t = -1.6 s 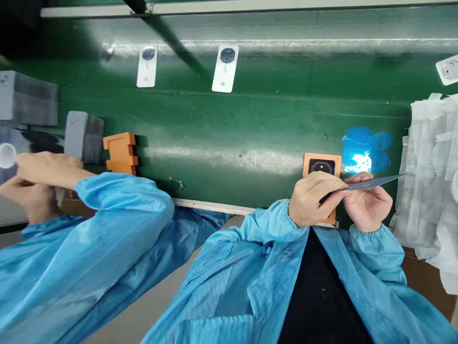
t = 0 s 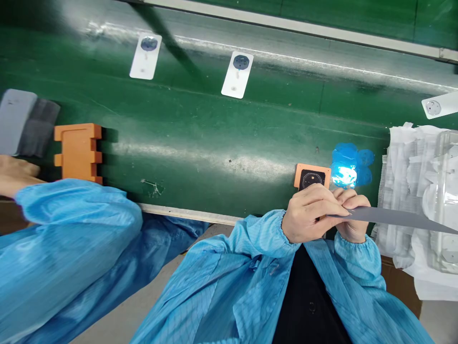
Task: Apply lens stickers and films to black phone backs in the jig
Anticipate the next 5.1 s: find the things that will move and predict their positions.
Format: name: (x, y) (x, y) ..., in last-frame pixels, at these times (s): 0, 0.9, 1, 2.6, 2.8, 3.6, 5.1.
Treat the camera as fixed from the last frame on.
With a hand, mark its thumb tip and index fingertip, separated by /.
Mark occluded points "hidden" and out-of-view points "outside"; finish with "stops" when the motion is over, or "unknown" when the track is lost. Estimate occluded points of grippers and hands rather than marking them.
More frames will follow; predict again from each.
white phone back panel: (394, 217) (391, 218) (390, 216) (387, 239) (386, 241) (389, 259) (371, 123)
left hand: (352, 217)/(348, 216) (354, 214)/(347, 215) (352, 212)/(349, 217) (349, 225)/(339, 218) (349, 227)/(341, 223) (341, 235)/(336, 241) (325, 135)/(319, 127)
right hand: (343, 215)/(345, 211) (339, 216)/(337, 211) (340, 215)/(337, 211) (356, 221)/(345, 216) unknown

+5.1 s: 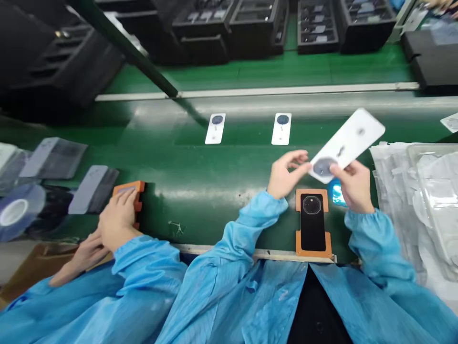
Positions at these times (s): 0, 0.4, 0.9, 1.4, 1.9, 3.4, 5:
white phone back panel: (348, 145) (372, 119) stops
white phone back panel: (282, 128) (288, 128) (291, 126) (283, 133) (270, 142) (289, 185) (307, 197)
round lens sticker: hidden hidden outside outside (365, 219) (311, 204) (311, 204)
blue protective lens film: (283, 119) (291, 122) (298, 118) (293, 129) (287, 146) (305, 191) (315, 189)
left hand: (310, 162)/(306, 156) (296, 140)/(283, 125) (294, 140)/(285, 124) unknown
right hand: (328, 163)/(330, 158) (314, 207)/(312, 199) outside outside (372, 232)/(364, 207) (310, 204)/(305, 199) (319, 196)/(314, 196)

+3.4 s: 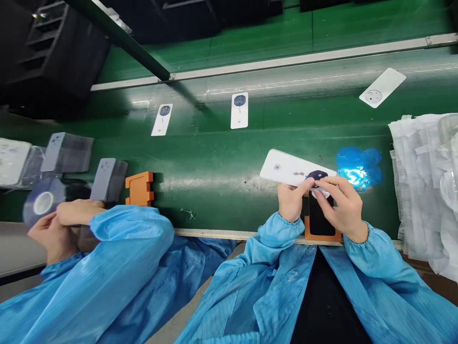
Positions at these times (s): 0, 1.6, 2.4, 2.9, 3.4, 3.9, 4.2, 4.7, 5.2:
white phone back panel: (297, 171) (317, 184) (314, 177) (296, 167) (328, 206) (325, 207) (324, 207) (323, 207) (366, 199)
blue protective lens film: (316, 178) (327, 176) (325, 167) (349, 176) hidden hidden hidden hidden hidden
left hand: (315, 179)/(311, 180) (316, 189)/(320, 180) (312, 185)/(314, 175) (293, 171)/(291, 162) (319, 214)/(331, 205) (311, 202)/(318, 195) (309, 207)/(319, 197) (307, 216)/(319, 202) (348, 211)/(347, 205)
right hand: (319, 191)/(314, 185) (329, 182)/(324, 182) (328, 177)/(326, 174) (357, 172)/(357, 175) (347, 211)/(336, 199) (334, 205)/(321, 192) (332, 206)/(320, 189) (337, 221)/(319, 207) (373, 198)/(360, 182)

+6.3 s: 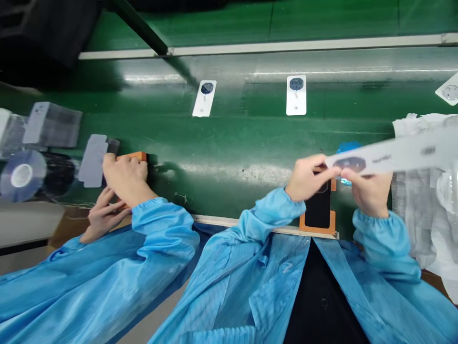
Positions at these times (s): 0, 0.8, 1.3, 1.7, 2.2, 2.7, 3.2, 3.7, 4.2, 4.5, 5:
white phone back panel: (390, 156) (399, 100) stops
white phone back panel: (296, 96) (308, 94) (311, 92) (315, 78) (274, 162) (269, 166) (274, 163) (297, 168) (298, 168) (307, 172) (311, 175)
round lens sticker: (351, 164) (384, 98) stops
round lens sticker: hidden outside outside outside (336, 179) (318, 182) stops
blue protective lens film: (296, 84) (307, 84) (314, 81) (331, 61) (290, 163) (285, 170) (293, 165) (316, 171) (317, 164) (322, 164) (323, 162)
left hand: (344, 166)/(334, 166) (311, 111)/(294, 79) (313, 108)/(306, 77) (306, 93)/(294, 94) (261, 160)/(259, 159) (262, 157)/(274, 153) (284, 165)/(279, 156) (304, 170)/(303, 163) (308, 170)/(308, 166) (311, 179)/(316, 170) (315, 182)/(322, 167)
right hand: (342, 164)/(353, 158) outside outside outside (339, 182)/(331, 173) (314, 193)/(311, 182) (313, 191)/(311, 180) (307, 186)/(310, 169) (314, 182)/(309, 176) (321, 173)/(319, 174) (326, 173)/(321, 173)

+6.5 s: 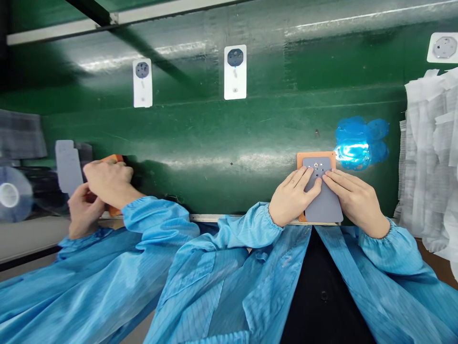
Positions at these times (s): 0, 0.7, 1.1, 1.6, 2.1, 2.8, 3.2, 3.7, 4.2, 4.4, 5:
white phone back panel: (321, 189) (318, 188) (318, 189) (372, 191) (381, 198) (384, 141) (420, 51) stops
white phone back panel: (235, 72) (235, 72) (235, 72) (235, 72) (235, 72) (235, 72) (278, 63) (307, 22) (248, 92) (263, 149) (258, 169)
round lens sticker: hidden hidden hidden hidden hidden (343, 148) (393, 48) stops
round lens sticker: hidden hidden hidden hidden hidden hidden hidden outside outside outside (316, 171)
blue protective lens film: (235, 57) (235, 57) (235, 57) (235, 57) (235, 57) (235, 57) (279, 52) outside (289, 118) (281, 159) (271, 176)
left hand: (310, 189)/(319, 181) (303, 194)/(314, 184) (301, 200)/(315, 187) (340, 202)/(341, 198) (350, 213)/(348, 209) (340, 139)/(331, 136) (299, 78)/(272, 58) (309, 32)/(291, 13) (245, 64)/(228, 60) (248, 125)/(247, 121) (238, 153)/(249, 151)
right hand: (335, 188)/(322, 178) (332, 194)/(317, 176) (333, 202)/(316, 189) (379, 191)/(371, 187) (380, 198)/(373, 191) (332, 147)/(348, 137) (341, 161)/(338, 157) outside outside outside (315, 166)/(318, 166)

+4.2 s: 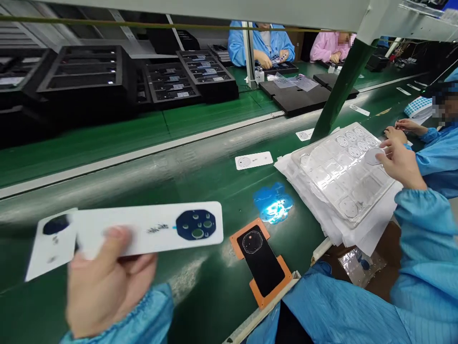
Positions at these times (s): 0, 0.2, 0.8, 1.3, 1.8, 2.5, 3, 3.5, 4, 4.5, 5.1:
white phone back panel: (149, 229) (187, 259) (192, 282) (197, 265) (220, 247) (224, 251) (233, 241) (210, 244) (255, 256) (261, 255) (262, 256)
round lens sticker: (374, 157) (341, 192) (254, 240) (252, 241) (249, 242) (242, 245) (242, 245) (242, 245) hidden hidden hidden
blue protective lens film: (195, 225) (209, 256) (207, 280) (211, 260) (234, 237) (229, 232) (229, 231) (267, 212) hidden hidden hidden
left hand: (138, 221)/(122, 224) (161, 248)/(159, 245) (157, 283)/(171, 271) (184, 264)/(183, 254) (219, 251)/(217, 237) (233, 249)/(235, 241) (241, 251)/(237, 234) (204, 251)/(207, 236) (252, 268)/(261, 247) (253, 264)/(262, 248) (253, 263)/(255, 252)
right hand: (375, 158)/(378, 150) (344, 193)/(344, 184) (250, 238)/(254, 235) (258, 246)/(253, 238) (238, 257)/(226, 243) (239, 236)/(235, 236) (243, 234)/(236, 237) (276, 198)/(285, 205) (274, 251)/(258, 251) (274, 243)/(259, 247) (271, 246)/(252, 239)

